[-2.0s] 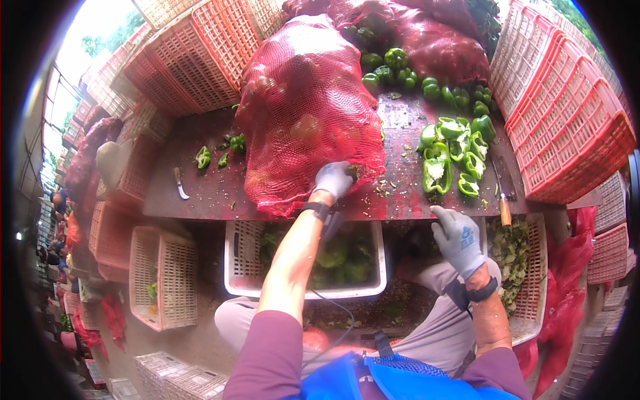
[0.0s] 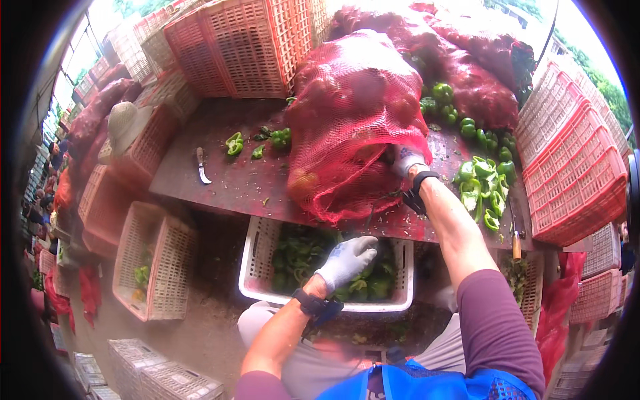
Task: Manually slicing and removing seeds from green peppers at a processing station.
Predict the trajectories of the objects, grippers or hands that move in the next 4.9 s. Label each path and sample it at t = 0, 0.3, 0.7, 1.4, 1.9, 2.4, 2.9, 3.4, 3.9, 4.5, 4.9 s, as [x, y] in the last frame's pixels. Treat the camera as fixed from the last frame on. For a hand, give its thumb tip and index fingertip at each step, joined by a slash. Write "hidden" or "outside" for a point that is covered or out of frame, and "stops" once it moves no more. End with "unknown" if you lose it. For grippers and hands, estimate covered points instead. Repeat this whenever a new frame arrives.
green bell pepper: hidden [403, 173] [371, 224] [372, 231] [384, 235] [389, 228] [367, 244] [366, 253] [338, 243] [363, 252] [355, 248]
left hand: [369, 253]/[371, 241] [366, 240]/[357, 216] [367, 232]/[369, 210] [368, 226]/[374, 222] [382, 247]/[377, 227] [362, 247]/[357, 228] [368, 254]/[366, 237] [366, 262]/[368, 248] [335, 236]/[340, 227] [358, 244]/[363, 239] [348, 239]/[352, 236]
right hand: [393, 164]/[394, 152] [398, 181]/[401, 165] [378, 221]/[396, 191] [375, 221]/[377, 215] [401, 216]/[389, 220] [413, 215]/[401, 208] [368, 248]/[369, 230] [379, 259]/[369, 244] [379, 257]/[377, 237] [363, 264]/[359, 243] [353, 257]/[356, 246]

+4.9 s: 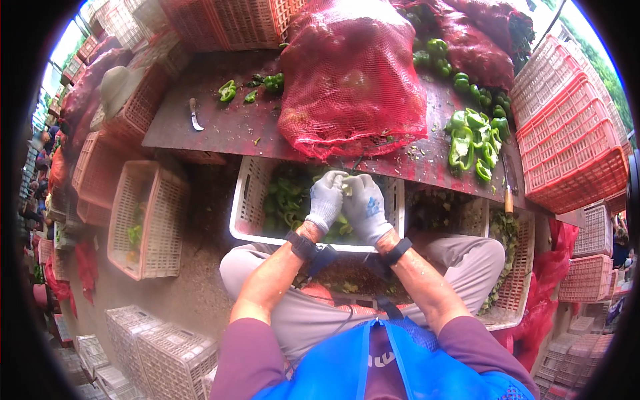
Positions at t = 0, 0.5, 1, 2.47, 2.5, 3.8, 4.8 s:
red mesh sack of peppers: [352, 78] [352, 78] [352, 78] [352, 78] [352, 78] [352, 78] [347, 65]
green bell pepper: [346, 187] [342, 181] [486, 179] hidden hidden hidden hidden
green bell pepper: hidden hidden hidden [352, 193] [353, 193] [125, 241] [125, 241]
left hand: [339, 178]/[343, 176] [332, 170]/[331, 171] [322, 179]/[319, 172] [351, 201]/[356, 175] [350, 202]/[356, 176] [288, 180]/[275, 165] [303, 187]/[295, 171]
right hand: [344, 195]/[347, 183] [333, 187]/[341, 178] [483, 186]/[489, 171] [362, 188]/[356, 171] [364, 187]/[355, 170] [412, 153]/[410, 143] [298, 134]/[291, 119]

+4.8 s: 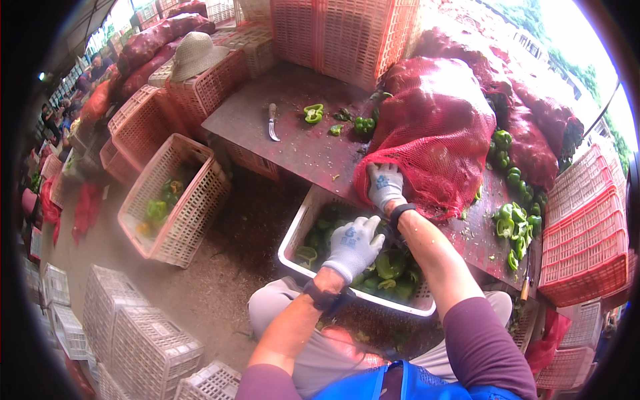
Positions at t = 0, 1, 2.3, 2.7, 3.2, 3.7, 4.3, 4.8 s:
green bell pepper: hidden [417, 238] [415, 237] [414, 236] [407, 240] [407, 244] [395, 231] [404, 252]
left hand: [378, 239]/[372, 222] [412, 230]/[418, 225] [417, 251]/[417, 214] [413, 243]/[415, 233] [403, 239]/[405, 227] [401, 248]/[406, 234] [384, 230]/[381, 220] [402, 257]/[398, 253]
right hand: [375, 185]/[372, 168] [408, 253]/[430, 215] [424, 234]/[421, 227] [417, 239]/[423, 234] [428, 220]/[419, 223] [410, 252]/[411, 239] [414, 236]/[416, 226] [405, 262]/[409, 248]

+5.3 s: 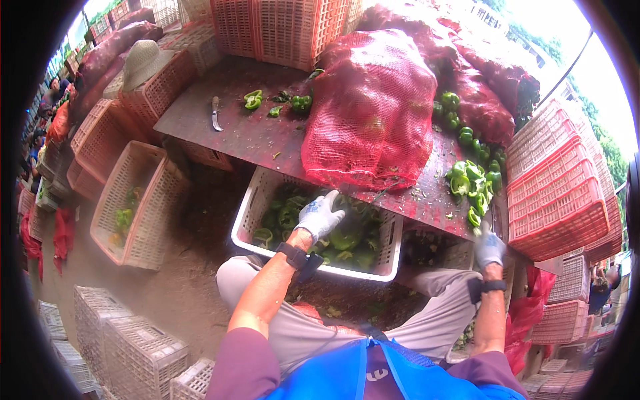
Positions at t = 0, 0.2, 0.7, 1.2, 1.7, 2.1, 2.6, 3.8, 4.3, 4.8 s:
red mesh sack of peppers: [369, 110] [369, 110] [373, 96] [366, 101] [370, 102] [371, 103] [371, 111] stops
large green bell pepper: hidden hidden hidden hidden hidden [389, 154] [373, 195] [367, 208] [363, 199] [367, 205]
left hand: [340, 215]/[332, 193] [347, 207]/[341, 191] [349, 212]/[348, 199] [346, 212]/[344, 203] [347, 212]/[345, 201] [354, 204]/[349, 192] [359, 195]/[375, 196] [359, 201]/[372, 201] [353, 194]/[367, 194] [353, 201]/[367, 201]
right hand: [475, 237]/[481, 228] [464, 230]/[466, 217] [369, 146]/[373, 143] [370, 129]/[375, 127] [360, 135]/[361, 133] [390, 161]/[383, 152] [375, 209]/[384, 176] [358, 216]/[376, 191] [354, 200]/[365, 187] [371, 181]/[378, 181]

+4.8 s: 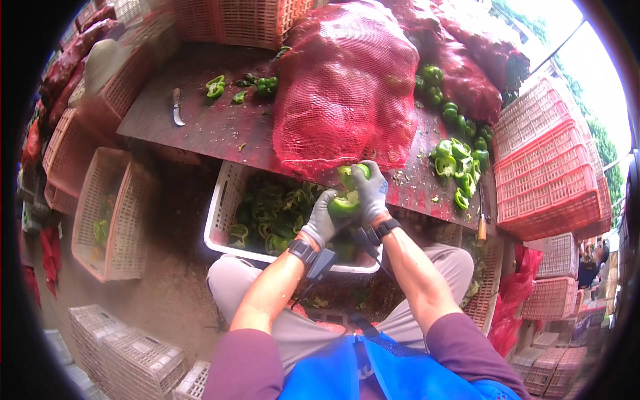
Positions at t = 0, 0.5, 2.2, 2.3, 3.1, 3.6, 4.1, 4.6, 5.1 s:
red mesh sack of peppers: [346, 88] [346, 88] [346, 88] [346, 88] [346, 88] [346, 88] [346, 88] [355, 66] [357, 71]
large green bell pepper: [347, 194] [334, 209] [352, 194] [342, 191] [337, 192] hidden hidden hidden hidden
left hand: [332, 191]/[347, 190] [325, 208]/[326, 188] [341, 212]/[331, 188] [345, 207]/[336, 193] [328, 202]/[323, 200] [312, 198]/[296, 182] [296, 158]/[285, 159] [313, 29]/[316, 32] [269, 62]/[273, 64]
right hand: [350, 169]/[358, 167] [400, 164]/[390, 169] [362, 187]/[353, 176] [349, 192]/[345, 180] [337, 203]/[350, 188] [488, 246]/[497, 237] [323, 192]/[321, 188] [312, 162]/[307, 140] [326, 144]/[336, 131]

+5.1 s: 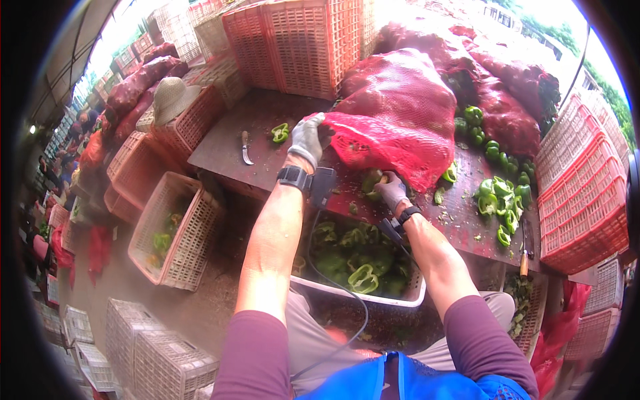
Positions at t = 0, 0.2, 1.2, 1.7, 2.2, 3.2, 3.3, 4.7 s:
red mesh sack of peppers: [395, 118] [388, 116] [385, 127] stops
green bell pepper: [373, 184] [374, 192] [402, 245] [402, 248] [417, 239] hidden hidden hidden
green pepper half: hidden hidden [448, 228] [457, 210] [465, 213] stops
left hand: [318, 115]/[321, 116] [302, 139]/[309, 138] [384, 230]/[412, 223] [394, 235]/[410, 228] [421, 249]/[421, 229] [390, 207]/[377, 195] [388, 204]/[373, 193] [454, 253]/[464, 254]
right hand: [374, 187]/[383, 174] [378, 202]/[384, 186] [454, 230]/[461, 209] [449, 216]/[455, 203] [415, 251]/[411, 240] [516, 307]/[519, 298] [513, 307]/[516, 299] [463, 263]/[480, 240]

